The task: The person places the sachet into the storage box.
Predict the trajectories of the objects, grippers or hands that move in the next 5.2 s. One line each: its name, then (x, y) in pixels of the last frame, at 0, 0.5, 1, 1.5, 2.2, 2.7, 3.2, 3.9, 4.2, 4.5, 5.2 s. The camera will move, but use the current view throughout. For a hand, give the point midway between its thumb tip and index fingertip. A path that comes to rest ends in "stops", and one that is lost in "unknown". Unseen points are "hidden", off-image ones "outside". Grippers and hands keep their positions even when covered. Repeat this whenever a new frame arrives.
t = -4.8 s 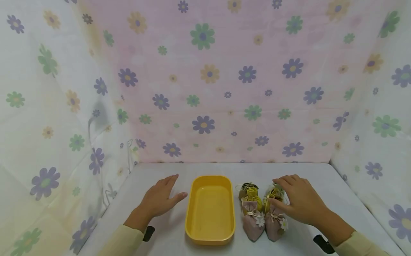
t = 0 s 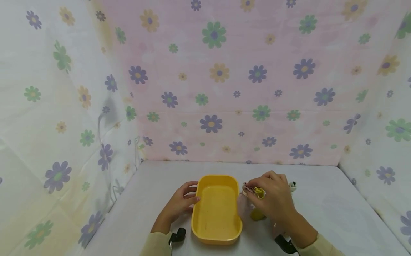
pink sachet with white flower: (245, 205) (238, 197) (228, 193) (220, 191) (213, 189) (211, 190) stops
right hand: (241, 190) (233, 182) (223, 179) (214, 177) (208, 175) (205, 177) (204, 178) (209, 178) (213, 180) (218, 183) (245, 193)

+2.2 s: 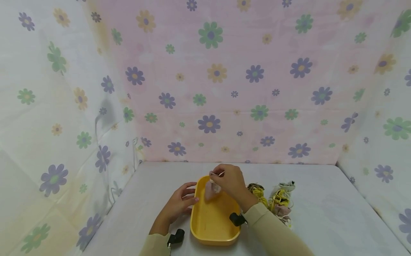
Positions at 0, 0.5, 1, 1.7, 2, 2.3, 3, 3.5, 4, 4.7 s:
pink sachet with white flower: (283, 215) (283, 215) (283, 215) (283, 215) (283, 215) (283, 215) (283, 215) (283, 215) (283, 215) (281, 230)
right hand: (206, 176) (203, 178) (203, 179) (208, 179) (211, 180) (216, 184) (243, 193) (261, 202) (272, 204) (275, 209)

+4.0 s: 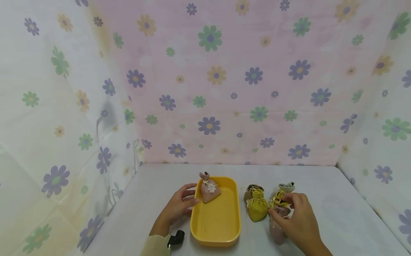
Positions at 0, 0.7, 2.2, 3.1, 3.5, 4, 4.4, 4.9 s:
pink sachet with white flower: (277, 227) (277, 227) (270, 225) (266, 220) (262, 216) (254, 209) (248, 205) (243, 201)
right hand: (272, 205) (275, 210) (269, 208) (266, 203) (265, 198) (259, 193) (254, 188) (245, 185)

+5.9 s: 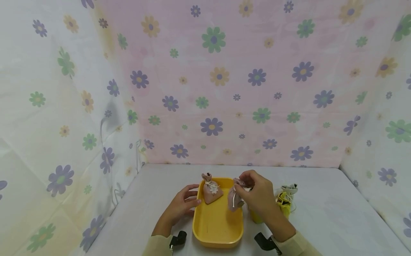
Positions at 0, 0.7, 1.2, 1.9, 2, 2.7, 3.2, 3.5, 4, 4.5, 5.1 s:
pink sachet with white flower: (236, 197) (229, 193) stops
right hand: (233, 182) (223, 178) (223, 178) (224, 177) (224, 178) (222, 178) (221, 179) (221, 179) (224, 180) (235, 181) (253, 184)

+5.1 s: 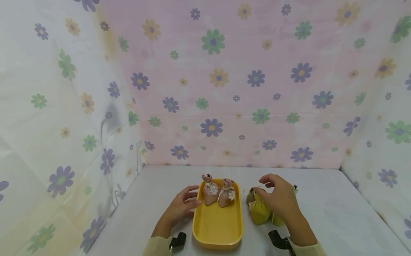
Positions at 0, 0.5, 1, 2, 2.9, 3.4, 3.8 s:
right hand: (252, 185) (257, 191) (256, 196) (255, 197) (257, 196) (257, 193) (257, 192)

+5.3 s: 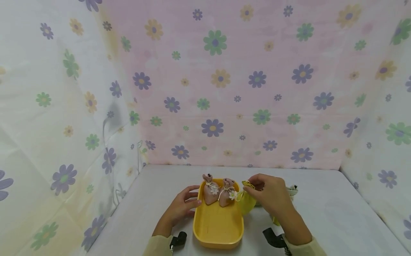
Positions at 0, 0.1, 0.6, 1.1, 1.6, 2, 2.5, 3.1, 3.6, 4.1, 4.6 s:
yellow drawstring sachet: (246, 201) (244, 200) (233, 201) (225, 201) (219, 203) (214, 204) (212, 205) stops
right hand: (241, 186) (239, 186) (228, 188) (219, 188) (213, 189) (208, 190) (206, 191) (203, 193) (204, 192) (210, 194) (223, 194)

